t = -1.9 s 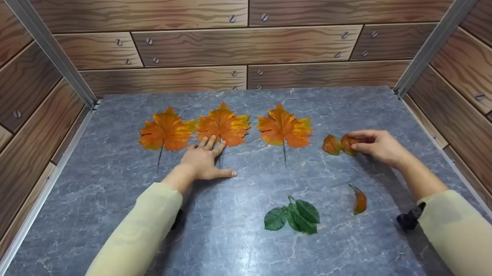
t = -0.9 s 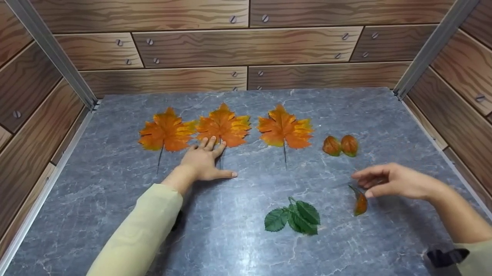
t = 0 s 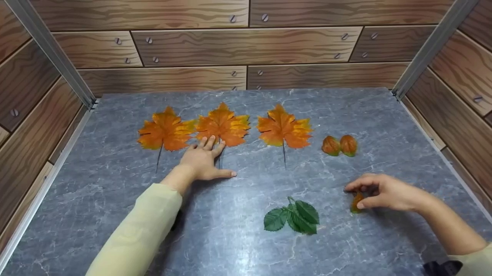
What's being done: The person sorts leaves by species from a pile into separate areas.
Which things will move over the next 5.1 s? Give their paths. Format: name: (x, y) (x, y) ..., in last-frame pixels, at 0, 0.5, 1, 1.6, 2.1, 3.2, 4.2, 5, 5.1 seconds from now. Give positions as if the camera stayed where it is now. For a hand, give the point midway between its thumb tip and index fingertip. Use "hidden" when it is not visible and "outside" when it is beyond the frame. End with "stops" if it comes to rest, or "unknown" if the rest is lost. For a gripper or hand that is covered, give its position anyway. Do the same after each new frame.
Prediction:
small orange leaf: (357, 202) (353, 191) (339, 163) (318, 147) (312, 145) stops
right hand: (355, 198) (352, 187) (339, 160) (320, 145) (314, 144) (314, 165) (313, 169) stops

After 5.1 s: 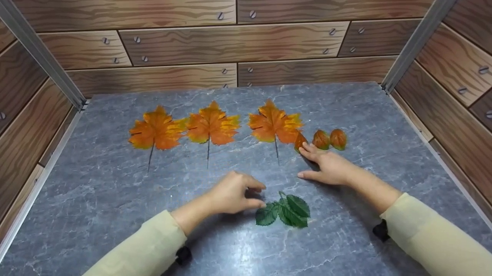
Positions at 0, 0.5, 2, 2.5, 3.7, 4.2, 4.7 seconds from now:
green oval leaf: (267, 215) (267, 212) (211, 179) stops
left hand: (272, 199) (278, 213) (220, 180) (217, 179) (219, 200) stops

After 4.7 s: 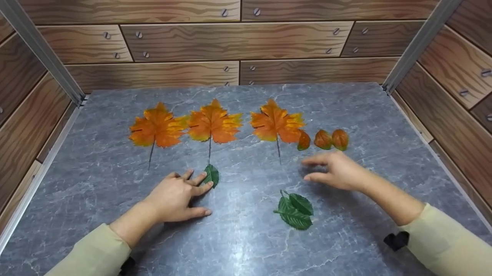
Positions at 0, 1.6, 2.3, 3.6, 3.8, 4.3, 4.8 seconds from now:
green oval leaf: (301, 204) (301, 200) (295, 185) (234, 168) (231, 170) stops
right hand: (307, 173) (305, 201) (304, 184) (242, 172) (239, 174) (238, 175) (258, 174)

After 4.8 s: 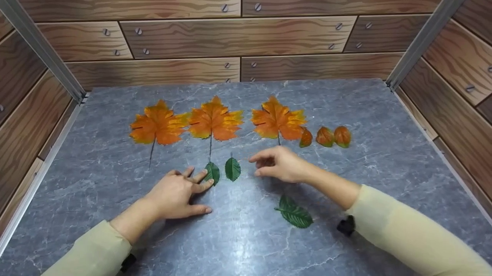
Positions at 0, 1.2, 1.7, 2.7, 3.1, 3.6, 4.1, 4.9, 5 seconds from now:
green oval leaf: (296, 215) (295, 216) (295, 214) (294, 193) (283, 178) (259, 165) (252, 164) stops
right hand: (259, 171) (297, 213) (298, 214) (298, 194) (289, 182) (268, 169) (261, 168) stops

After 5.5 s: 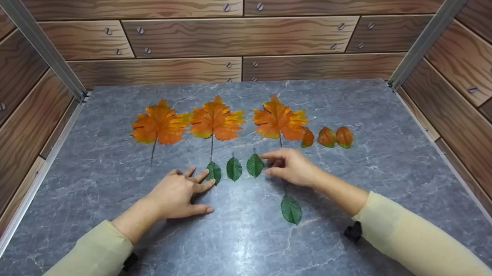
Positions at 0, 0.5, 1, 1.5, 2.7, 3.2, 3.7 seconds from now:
green oval leaf: (291, 209) (291, 209) (291, 209) (290, 209) (287, 193) (277, 171) hidden
right hand: (270, 168) (289, 186) (295, 200) (290, 205) (292, 195) (284, 171) unknown

